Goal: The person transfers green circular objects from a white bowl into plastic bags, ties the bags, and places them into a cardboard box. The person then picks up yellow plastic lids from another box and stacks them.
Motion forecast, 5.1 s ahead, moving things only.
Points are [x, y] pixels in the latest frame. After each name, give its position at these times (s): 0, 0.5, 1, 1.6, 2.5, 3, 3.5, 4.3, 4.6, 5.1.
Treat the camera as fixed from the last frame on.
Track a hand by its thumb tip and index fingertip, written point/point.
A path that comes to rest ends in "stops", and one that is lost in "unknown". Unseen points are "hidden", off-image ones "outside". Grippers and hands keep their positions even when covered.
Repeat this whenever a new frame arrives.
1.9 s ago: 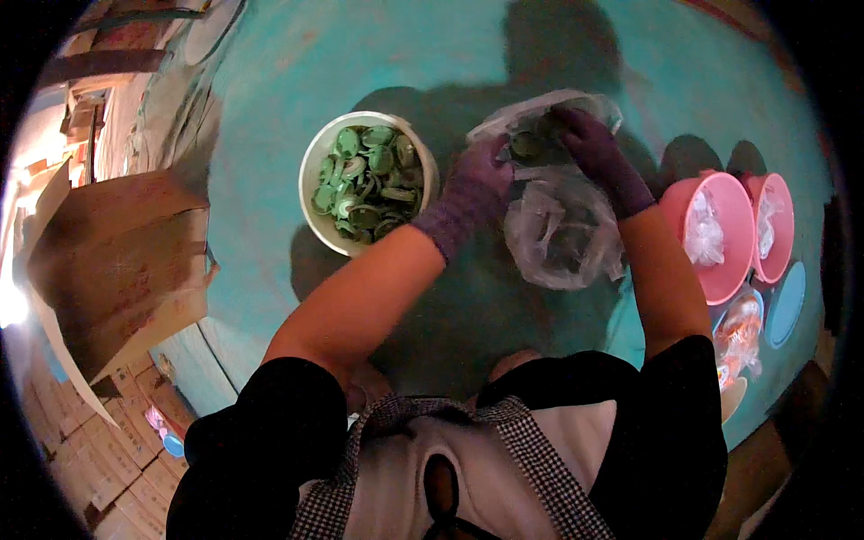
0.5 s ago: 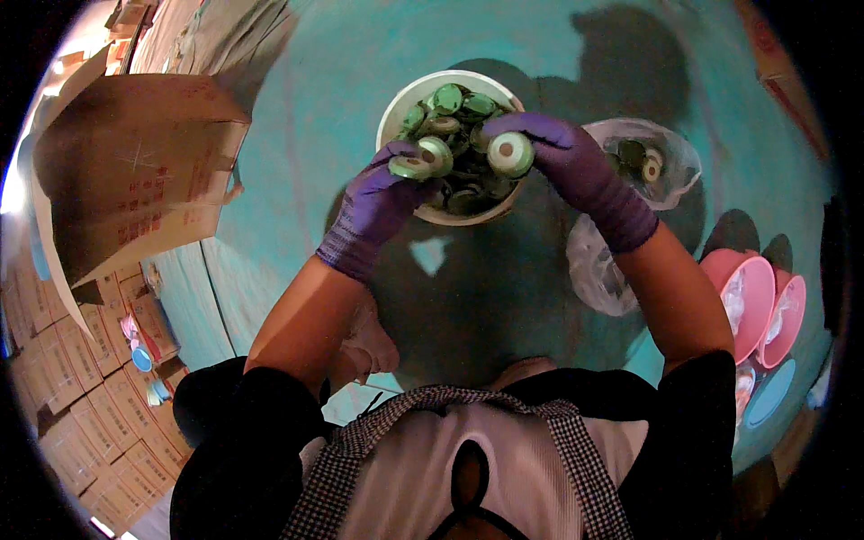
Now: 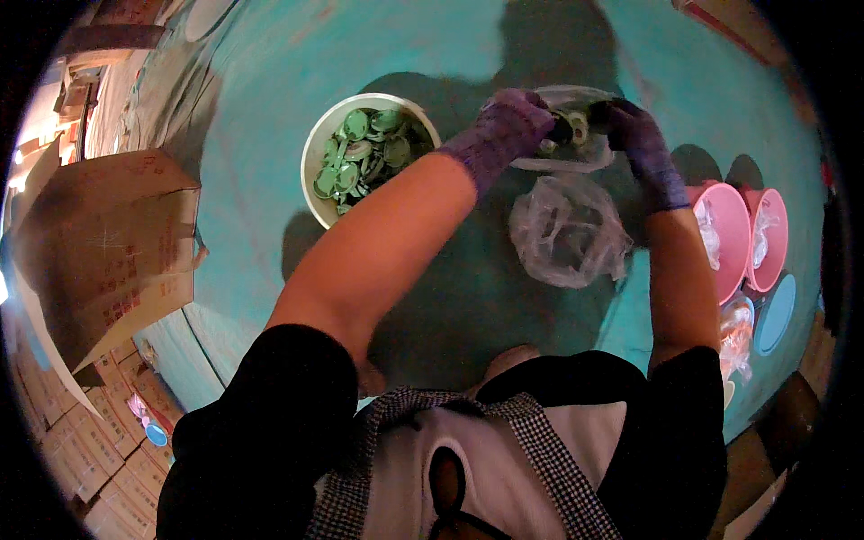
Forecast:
green round lids, first handful: [551, 130] [533, 130] hidden hidden hidden hidden hidden hidden hidden hidden
green round lid: [599, 115] [580, 126] [617, 129] [624, 137] hidden hidden hidden hidden hidden hidden
green round lids, second handful: hidden hidden hidden hidden [362, 153] [349, 156] [381, 152] [463, 155] [485, 154] [556, 132]
green round lids: hidden hidden hidden hidden hidden hidden [418, 153] [528, 138] [557, 117] hidden
left hand: [546, 127]/[549, 118] [522, 132]/[522, 116] [545, 138]/[552, 119] [525, 135]/[531, 116] [363, 162]/[352, 132] [334, 158]/[335, 151] [359, 156]/[390, 137] [444, 179]/[450, 147] [483, 187]/[492, 159] [547, 131]/[542, 119]
right hand: [608, 110]/[595, 106] [593, 118]/[585, 120] [620, 131]/[612, 119] [618, 138]/[616, 127] [541, 129]/[534, 113] [519, 162]/[508, 142] [422, 169]/[402, 138] [528, 151]/[504, 109] [561, 129]/[562, 98] [613, 135]/[625, 122]

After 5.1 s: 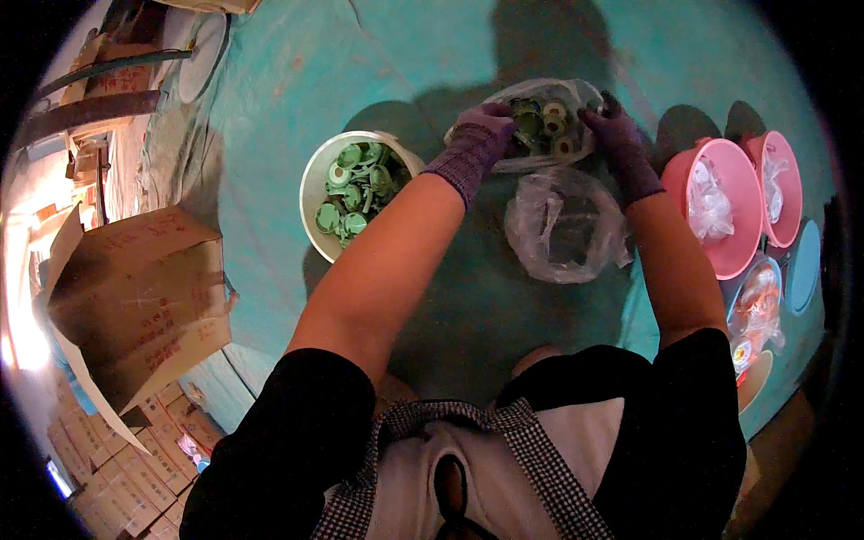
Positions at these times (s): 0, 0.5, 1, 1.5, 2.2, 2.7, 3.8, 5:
clear plastic bag of green lids: [537, 126] [515, 128] [515, 128] [515, 128] [515, 128] [515, 128] [518, 137] [497, 141]
green round lids, third handful: hidden hidden hidden [350, 162] [405, 153] [427, 151] hidden hidden
green round lid: hidden hidden hidden hidden [451, 170] [514, 113] hidden hidden
left hand: [513, 128]/[508, 116] [352, 188]/[338, 155] [368, 179]/[361, 150] [363, 182]/[341, 158] [421, 191]/[412, 158] [410, 158]/[427, 144] [497, 171]/[462, 131] [360, 173]/[358, 162]
right hand: [587, 112]/[596, 95] [595, 102]/[609, 71] [530, 129]/[528, 95] [498, 149]/[490, 112] [481, 163]/[441, 146] [518, 110]/[514, 84] [594, 95]/[576, 95] [491, 170]/[474, 134]

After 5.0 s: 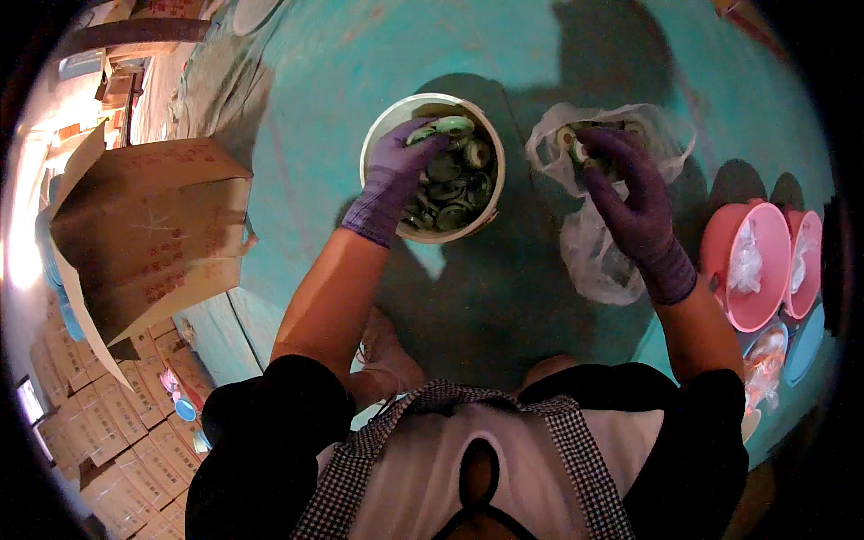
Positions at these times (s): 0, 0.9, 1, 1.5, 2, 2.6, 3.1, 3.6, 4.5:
clear plastic bag of green lids: [607, 148] [607, 148] [607, 148] [607, 148] [607, 148] [607, 148] [622, 161] [608, 162] [608, 162]
green round lids, fourth handful: [443, 130] [470, 150] [463, 145] [262, 329] [277, 290] [333, 305] [606, 157] hidden hidden
pair of green round lids: hidden [520, 152] [519, 150] [491, 147] [463, 144] [587, 138] hidden hidden hidden
left hand: [441, 137]/[438, 126] [474, 154]/[476, 135] [462, 146]/[462, 128] [259, 320]/[271, 292] [272, 285]/[282, 266] [338, 306]/[346, 288] [611, 153]/[595, 140] [404, 158]/[406, 132] [402, 186]/[410, 166]
right hand: [593, 175]/[588, 135] [529, 162]/[505, 142] [526, 160]/[503, 138] [476, 173]/[468, 158] [479, 150]/[462, 123] [612, 152]/[601, 128] [665, 151]/[656, 116] [660, 113]/[654, 69] [479, 175]/[477, 170]

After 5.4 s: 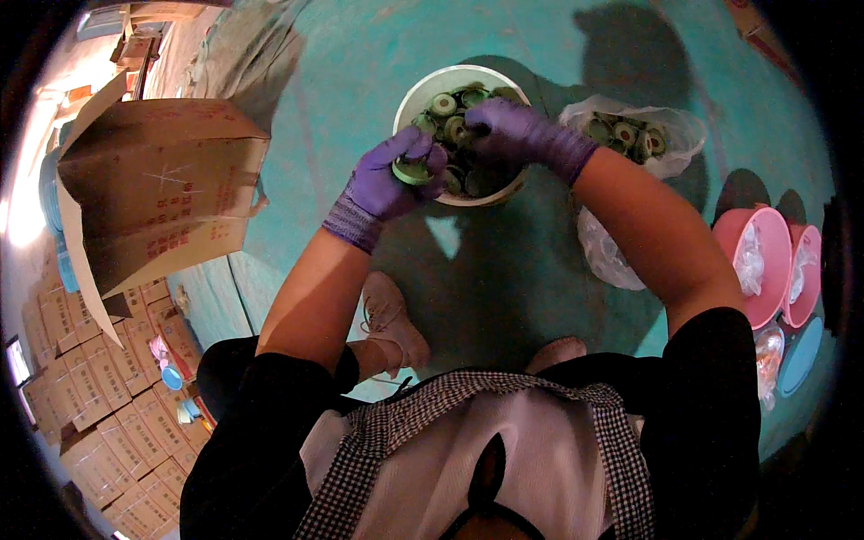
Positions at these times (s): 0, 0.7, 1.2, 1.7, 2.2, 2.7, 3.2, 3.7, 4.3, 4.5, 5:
green round lid: [412, 170] [464, 130] hidden hidden hidden hidden hidden hidden hidden hidden hidden
green round lid: hidden [510, 114] [607, 119] hidden hidden hidden hidden hidden hidden hidden hidden
green round lid: hidden hidden [465, 151] [471, 140] [504, 148] [506, 145] [467, 132] [492, 114] [652, 147] hidden hidden
left hand: [409, 125]/[424, 143] [472, 109]/[459, 114] [473, 151]/[465, 125] [463, 143]/[460, 134] [478, 160]/[481, 129] [493, 161]/[489, 128] [464, 129]/[461, 113] [501, 128]/[487, 97] [647, 149]/[652, 140] [617, 138]/[618, 122] [472, 109]/[473, 87]
right hand: [478, 143]/[477, 131] [500, 114]/[492, 102] [605, 126]/[604, 102] [632, 150]/[631, 121] [627, 137]/[622, 120] [630, 137]/[628, 111] [637, 147]/[634, 115] [683, 123]/[710, 93] [687, 132]/[679, 123] [693, 138]/[686, 131] [711, 145]/[704, 118]

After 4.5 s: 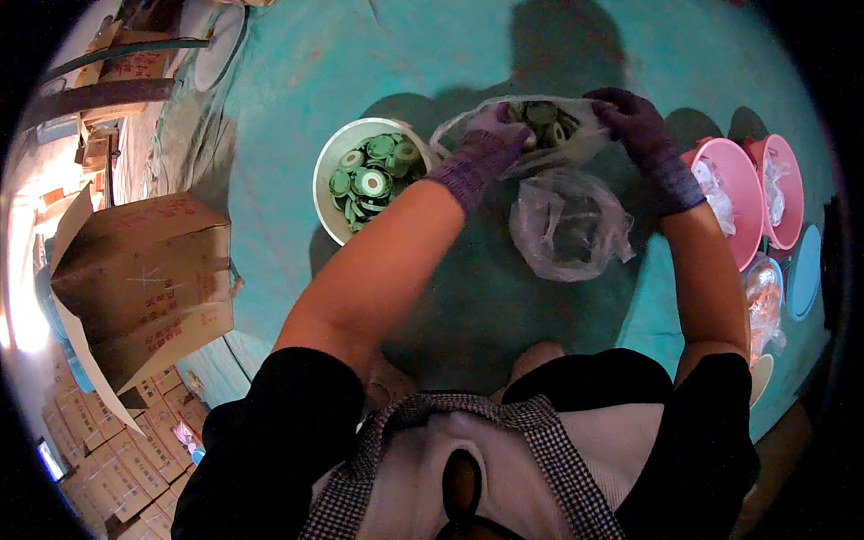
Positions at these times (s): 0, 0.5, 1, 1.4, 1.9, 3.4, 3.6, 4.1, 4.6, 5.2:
clear plastic bag of green lids: [537, 132] [528, 134] [528, 134] [528, 134] [534, 127] [531, 134] [531, 134] [538, 130] [538, 123] [517, 138]
green round lids: hidden hidden hidden [373, 157] [531, 116] hidden hidden hidden hidden hidden
green round lids: hidden hidden hidden hidden hidden [365, 181] [362, 176] [522, 129] hidden hidden
left hand: [522, 134]/[521, 117] [362, 167]/[360, 144] [403, 163]/[402, 144] [371, 156]/[388, 139] [540, 130]/[535, 109] [351, 174]/[362, 165] [349, 171]/[362, 163] [529, 138]/[523, 115] [438, 130]/[440, 117] [398, 195]/[386, 171]
right hand: [597, 101]/[591, 96] [616, 101]/[601, 74] [577, 98]/[565, 63] [597, 84]/[614, 43] [598, 121]/[583, 92] [603, 114]/[590, 95] [602, 115]/[589, 93] [603, 120]/[585, 98] [639, 120]/[627, 99] [600, 118]/[584, 98]

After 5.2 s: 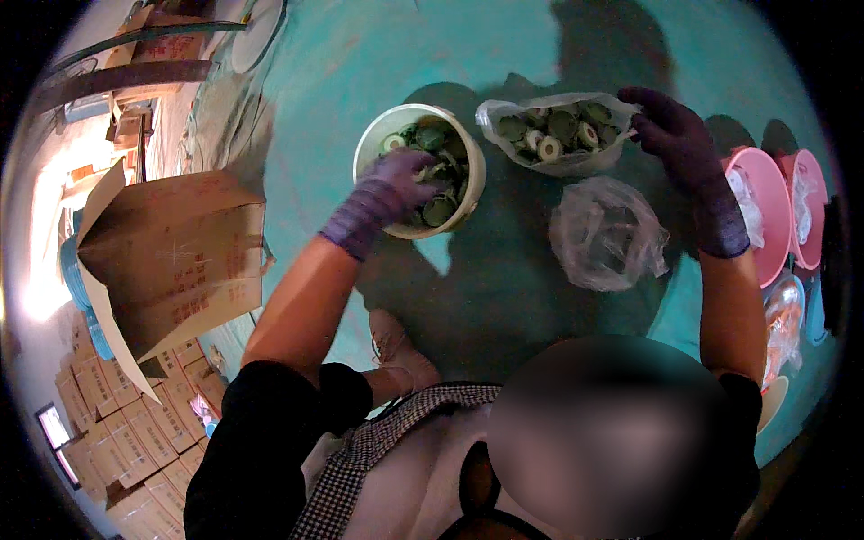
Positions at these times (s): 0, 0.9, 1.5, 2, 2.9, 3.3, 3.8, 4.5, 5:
clear plastic bag of green lids: [558, 132] [556, 135] [556, 134] [573, 134] [582, 122] [576, 157] [565, 158] [593, 150] [579, 138]
green round lid: hidden [427, 173] [421, 170] [551, 120] hidden hidden hidden hidden hidden
left hand: [438, 181]/[427, 157] [429, 176]/[433, 152] [422, 179]/[422, 156] [557, 132]/[559, 100] [512, 128]/[519, 113] [572, 106]/[579, 111] [551, 102]/[561, 99] [581, 114]/[574, 105] [522, 126]/[510, 126]
right hand: [638, 118]/[623, 97] [634, 120]/[620, 99] [637, 127]/[623, 105] [643, 134]/[628, 100] [646, 104]/[637, 67] [584, 112]/[564, 75] [583, 128]/[580, 110] [595, 130]/[576, 102] [629, 118]/[630, 116]

